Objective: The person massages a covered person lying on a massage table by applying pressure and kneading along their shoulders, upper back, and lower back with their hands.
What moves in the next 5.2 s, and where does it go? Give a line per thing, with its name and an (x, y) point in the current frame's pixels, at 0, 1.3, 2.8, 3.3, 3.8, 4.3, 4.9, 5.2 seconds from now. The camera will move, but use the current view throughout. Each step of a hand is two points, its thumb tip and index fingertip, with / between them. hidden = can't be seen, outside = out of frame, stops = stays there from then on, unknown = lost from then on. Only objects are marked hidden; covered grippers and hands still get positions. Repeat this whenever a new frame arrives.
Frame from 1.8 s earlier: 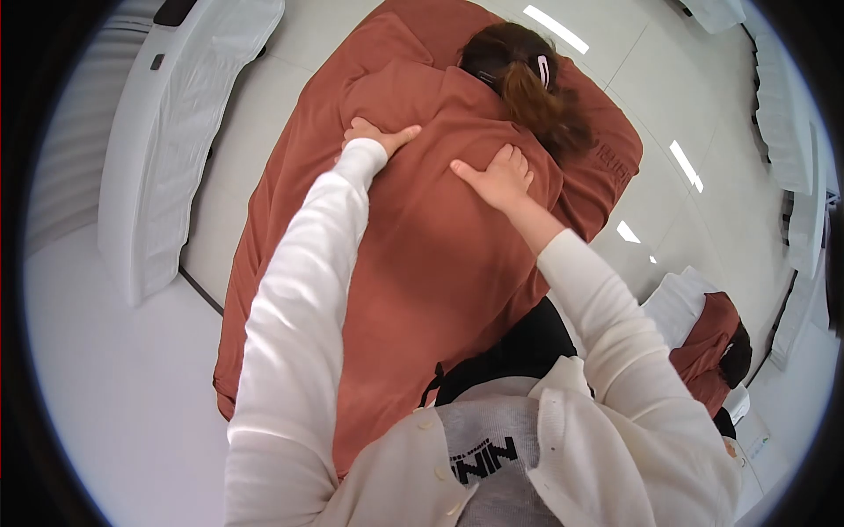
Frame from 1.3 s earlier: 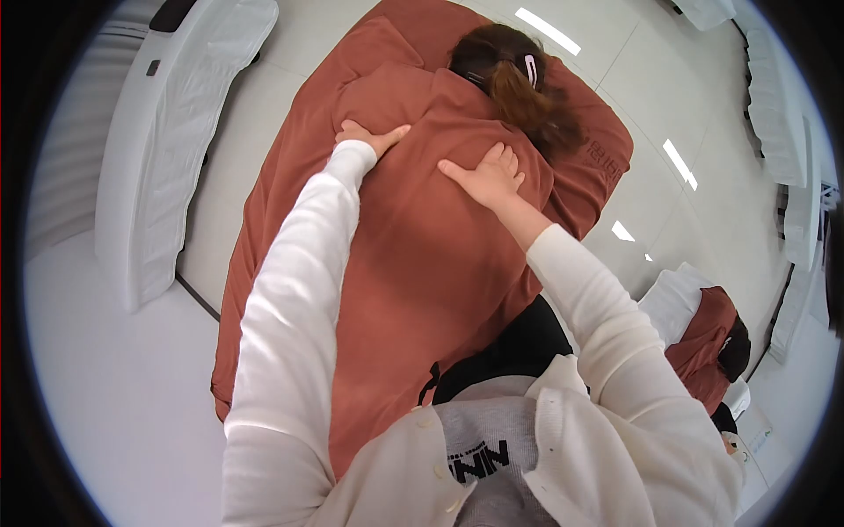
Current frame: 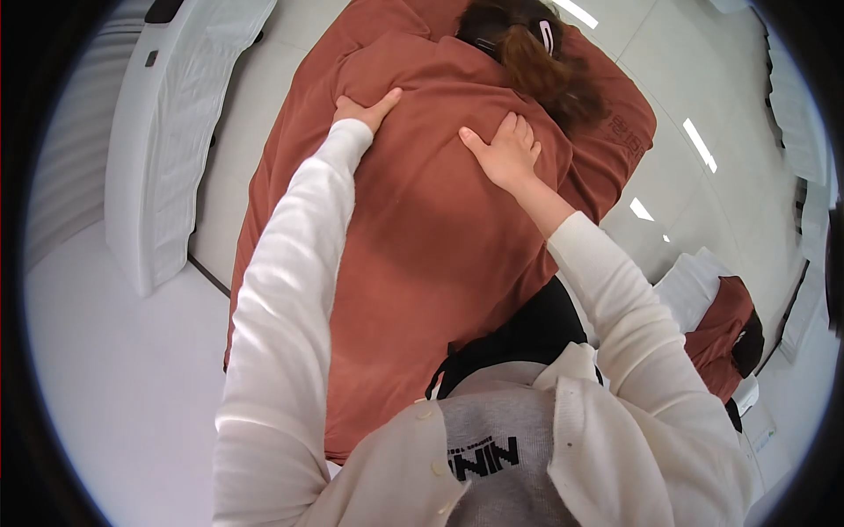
left hand: (405, 101)/(344, 103) (361, 93)/(340, 110) (380, 138)/(335, 114) (386, 130)/(336, 112) (389, 134)/(335, 115) (387, 132)/(337, 110) (381, 130)/(337, 111) (388, 146)/(341, 115)
right hand: (455, 138)/(514, 114) (505, 140)/(528, 127) (452, 156)/(526, 142) unknown

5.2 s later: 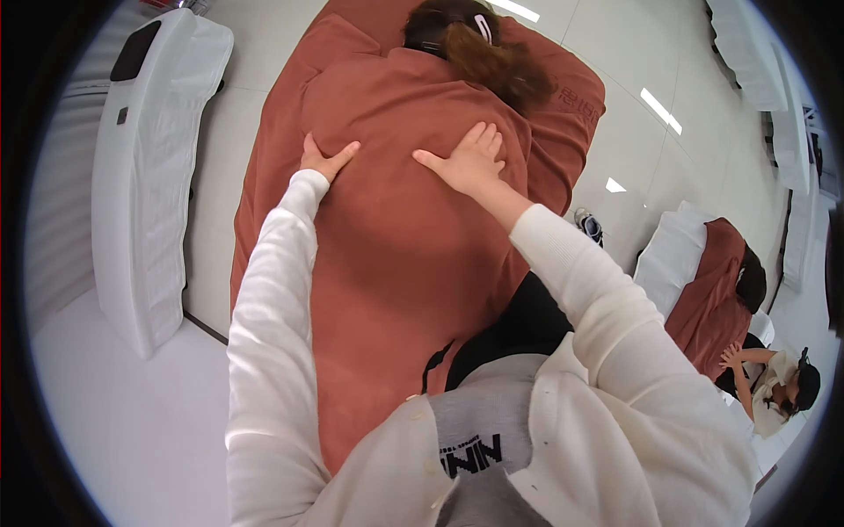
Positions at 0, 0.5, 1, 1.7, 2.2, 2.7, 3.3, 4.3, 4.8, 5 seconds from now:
left hand: (360, 150)/(313, 134) (352, 146)/(312, 133) (348, 187)/(311, 161) (352, 186)/(300, 164) (349, 183)/(306, 160) (352, 196)/(309, 160) (352, 188)/(306, 160) (356, 182)/(307, 160) (343, 200)/(306, 165) (349, 214)/(300, 169)
right hand: (416, 159)/(485, 124) (420, 166)/(481, 127) (443, 204)/(489, 183) (400, 187)/(477, 180) (401, 184)/(470, 182) (411, 208)/(456, 222) (396, 189)/(440, 194) (402, 187)/(440, 198) (410, 222)/(454, 214) (389, 223)/(445, 216)

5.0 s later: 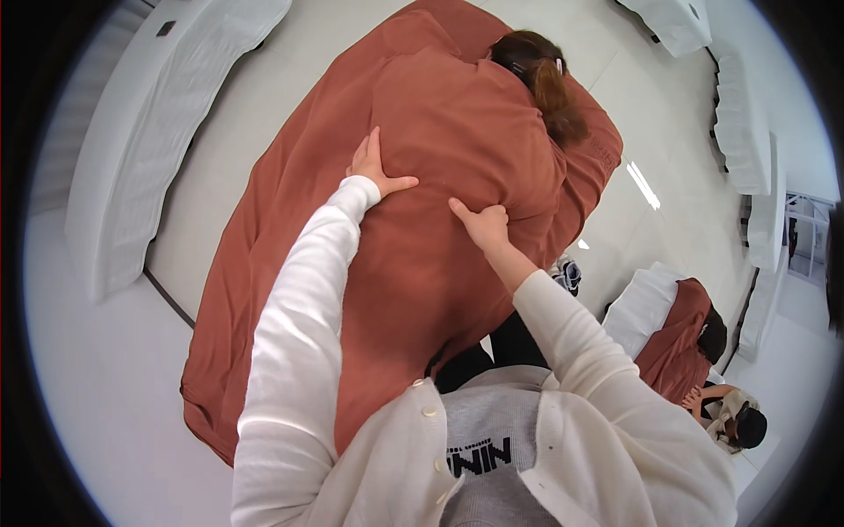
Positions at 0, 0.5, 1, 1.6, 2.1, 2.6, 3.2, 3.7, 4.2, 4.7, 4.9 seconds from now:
left hand: (410, 186)/(371, 128) (403, 183)/(355, 144) (402, 182)/(358, 145) (401, 186)/(365, 142) (405, 195)/(365, 146) (404, 196)/(365, 147) (406, 196)/(364, 152) (406, 204)/(363, 153) (405, 201)/(366, 150) (389, 194)/(365, 151) (377, 218)/(356, 173)
right hand: (448, 204)/(491, 215) (449, 208)/(496, 216) (445, 212)/(476, 233) (440, 223)/(474, 235) (445, 230)/(483, 231) (446, 221)/(477, 231) (435, 226)/(480, 230) (435, 231)/(483, 228) (432, 235)/(480, 224) (451, 233)/(483, 234) (434, 251)/(466, 252)

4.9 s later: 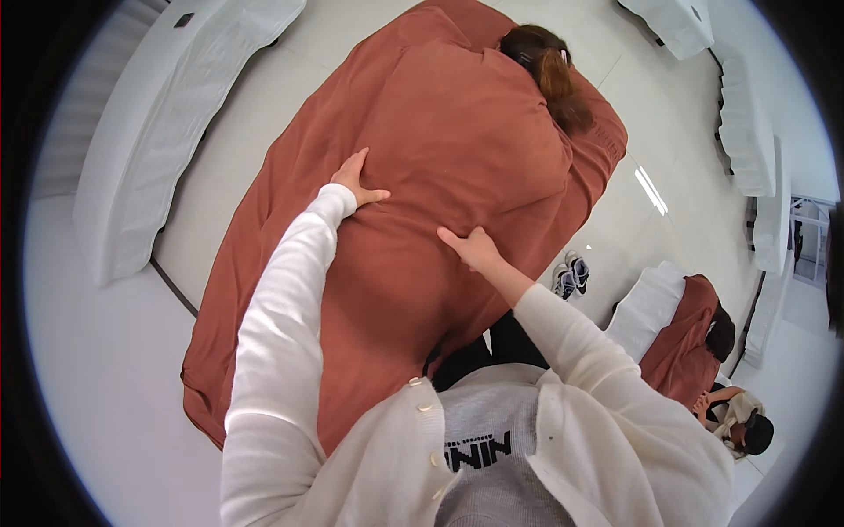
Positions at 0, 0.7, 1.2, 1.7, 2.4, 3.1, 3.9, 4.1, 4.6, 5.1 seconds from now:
left hand: (386, 194)/(366, 151) (393, 185)/(360, 149) (396, 189)/(358, 147) (393, 188)/(359, 149) (367, 214)/(336, 177) (350, 193)/(323, 190) (339, 186)/(320, 179) (346, 208)/(322, 195) (324, 198)/(303, 202) (333, 189)/(320, 180)
right hand: (443, 227)/(474, 233) (432, 216)/(463, 231) (422, 210)/(445, 233) (425, 218)/(453, 244) (440, 245)/(469, 241) (420, 259)/(442, 242) (498, 226)/(499, 226) (500, 174)/(500, 171) (449, 127)/(440, 107) (445, 125)/(434, 105)

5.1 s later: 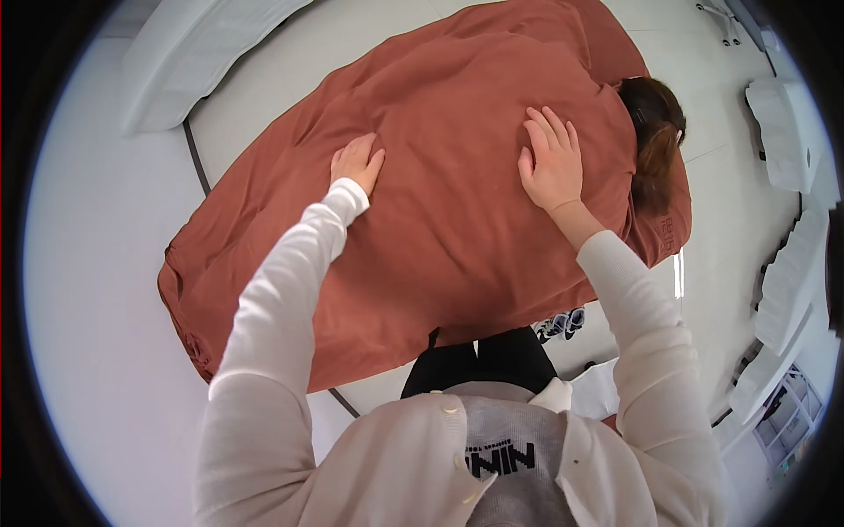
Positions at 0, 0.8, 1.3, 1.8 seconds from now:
left hand: (382, 152)/(374, 135) (397, 152)/(380, 140) (405, 243)/(388, 222) (415, 258)/(395, 233)

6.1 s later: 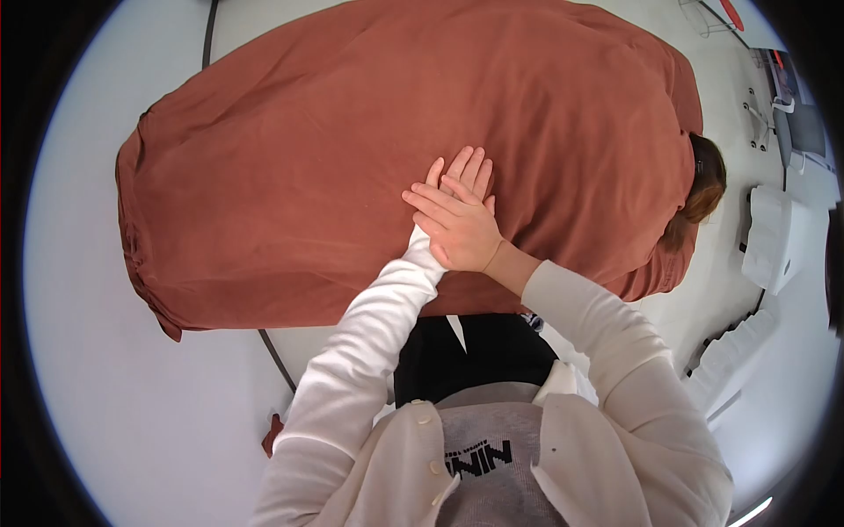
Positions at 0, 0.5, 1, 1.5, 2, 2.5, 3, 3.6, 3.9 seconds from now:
right hand: (435, 238)/(423, 221) (425, 237)/(415, 220) (396, 208)/(391, 194) (483, 176)/(488, 149) (465, 183)/(471, 150) (467, 176)/(473, 143) (469, 180)/(475, 148) (457, 187)/(454, 158) (288, 165)/(276, 113)

